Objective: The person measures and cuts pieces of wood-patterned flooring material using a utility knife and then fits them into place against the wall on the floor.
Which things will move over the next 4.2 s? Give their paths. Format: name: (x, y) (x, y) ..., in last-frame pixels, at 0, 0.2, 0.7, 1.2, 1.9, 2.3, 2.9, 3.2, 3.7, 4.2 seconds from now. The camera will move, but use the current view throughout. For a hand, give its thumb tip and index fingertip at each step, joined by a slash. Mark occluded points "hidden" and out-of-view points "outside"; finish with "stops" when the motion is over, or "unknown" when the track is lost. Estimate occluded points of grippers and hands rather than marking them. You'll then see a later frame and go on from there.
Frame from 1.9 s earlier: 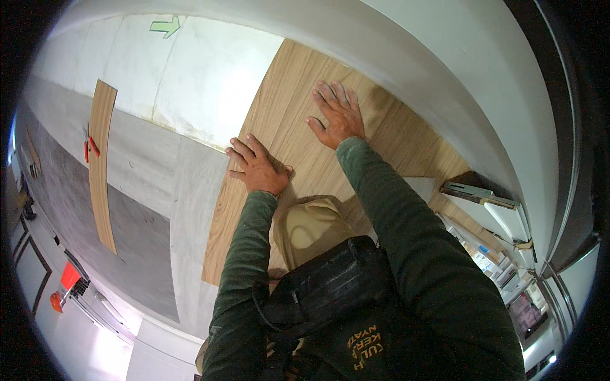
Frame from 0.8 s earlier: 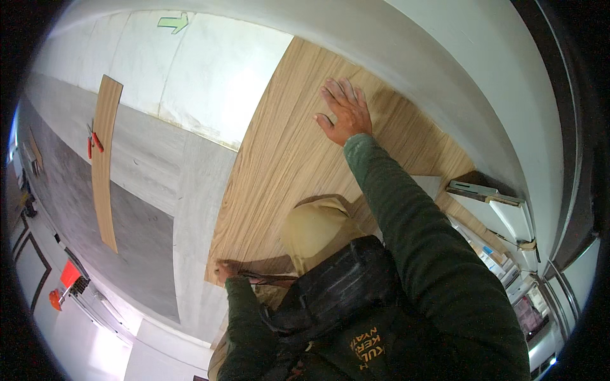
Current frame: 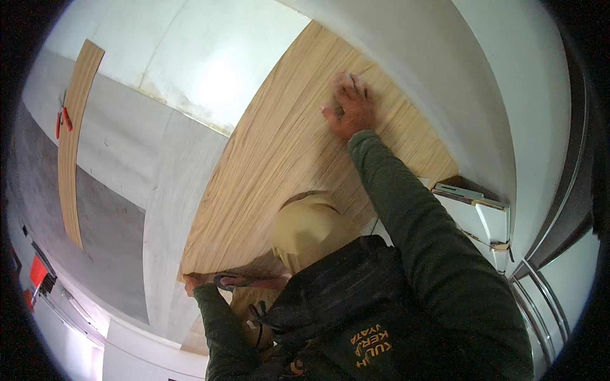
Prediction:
wood-patterned vinyl plank: (255, 150) (251, 151) (256, 147) (252, 150) (254, 150) (252, 149) (244, 140) (245, 140) (223, 160) (127, 268)
left hand: (183, 271)/(192, 271) (182, 272)/(190, 271) (180, 265)/(187, 258) (194, 226)/(176, 230) (303, 110)/(262, 82) (305, 111)/(264, 75) (321, 65)/(276, 46) (331, 61)/(284, 51) (228, 95)/(185, 105) (87, 193)/(74, 180)
right hand: (326, 107)/(335, 82) (319, 107)/(329, 81) (317, 111)/(327, 83) (317, 109)/(325, 82) (316, 109)/(327, 81) (320, 106)/(332, 77) (331, 101)/(342, 76) (331, 102)/(344, 76) (330, 99)/(344, 74) (355, 133)/(357, 117)

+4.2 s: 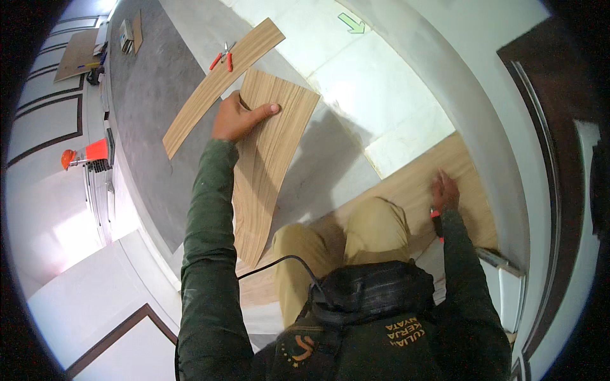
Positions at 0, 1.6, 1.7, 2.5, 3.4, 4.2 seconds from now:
wood-patterned vinyl plank: (264, 164) (242, 286) (244, 286) (255, 278) (267, 273) (272, 269)
red and black utility knife: (437, 224) (329, 263) (332, 264) (327, 261) (328, 260) (331, 255)
left hand: (277, 109)/(252, 99) (275, 259)/(254, 220) (275, 257)/(255, 218) (264, 219)/(270, 205) (271, 204)/(277, 205) (279, 204)/(282, 208)
right hand: (435, 183)/(441, 172) (330, 273)/(315, 257) (332, 275)/(318, 258) (323, 272)/(316, 256) (325, 273)/(318, 256) (328, 267)/(321, 250)

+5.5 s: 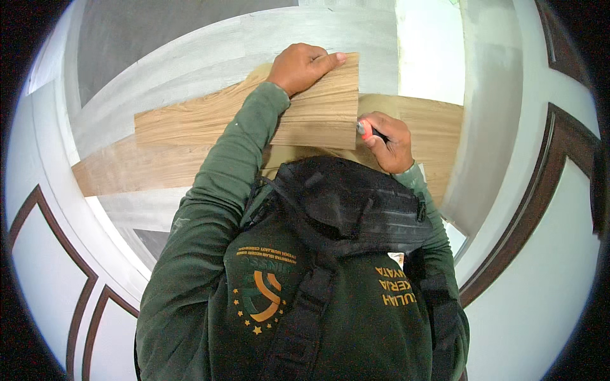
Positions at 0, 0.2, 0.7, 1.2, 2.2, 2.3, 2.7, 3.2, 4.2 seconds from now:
red and black utility knife: (372, 131) (371, 128) (371, 122) (369, 119) (372, 127) (372, 126) (369, 125) (366, 120) (354, 118)
left hand: (342, 59)/(322, 73) (340, 60)/(321, 72) (345, 61)/(327, 72) (341, 58)/(328, 70) (341, 58)/(324, 71) (341, 58)/(324, 71) (341, 61)/(324, 74) (339, 61)/(325, 73) (325, 60)/(309, 69)
right hand: (363, 137)/(361, 121) (362, 135)/(361, 120) (363, 128)/(362, 115) (360, 123)/(360, 110) (361, 134)/(361, 120) (362, 132)/(361, 120) (361, 128)/(359, 118) (358, 123)/(356, 112) (347, 124)/(344, 112)

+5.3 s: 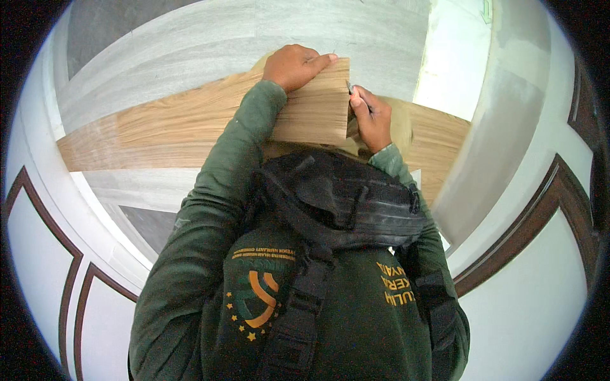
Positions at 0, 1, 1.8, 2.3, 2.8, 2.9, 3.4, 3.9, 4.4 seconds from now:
red and black utility knife: (360, 99) (356, 112) (351, 108) (353, 107) (351, 116) (351, 116) (348, 110) stops
right hand: (351, 101)/(349, 94) (349, 115)/(346, 103) (344, 110)/(342, 99) (353, 105)/(348, 99) (348, 117)/(342, 111) (348, 117)/(342, 111) (341, 113)/(338, 105) stops

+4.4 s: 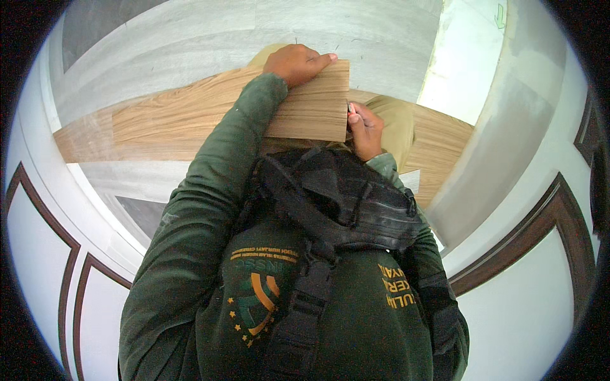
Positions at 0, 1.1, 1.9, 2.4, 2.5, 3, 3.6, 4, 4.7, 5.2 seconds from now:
red and black utility knife: (353, 110) (352, 112) (350, 111) (348, 102) (348, 101) (350, 93) (352, 96) (348, 95) (346, 98) (348, 91)
right hand: (349, 113)/(344, 105) (352, 113)/(343, 106) (349, 111)/(340, 104) (347, 103)/(339, 95) (347, 102)/(340, 95) (350, 92)/(340, 90) (350, 98)/(341, 93) (350, 93)/(339, 89) (346, 96)/(337, 94) (348, 91)/(338, 90)

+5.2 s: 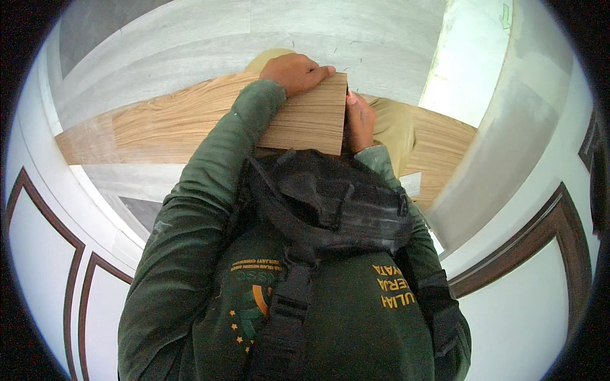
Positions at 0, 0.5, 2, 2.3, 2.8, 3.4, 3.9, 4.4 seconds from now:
left hand: (334, 69)/(310, 78) (332, 71)/(313, 77) (323, 68)/(299, 79) (328, 73)/(305, 83) (325, 71)/(300, 84) (328, 71)/(304, 80) (326, 74)/(303, 81) (319, 65)/(297, 76)
right hand: (349, 97)/(339, 95) (348, 96)/(339, 91) (340, 92)/(330, 89) (341, 81)/(328, 84) (341, 96)/(330, 91) (343, 96)/(331, 92) (335, 85)/(326, 86) (337, 93)/(329, 89)

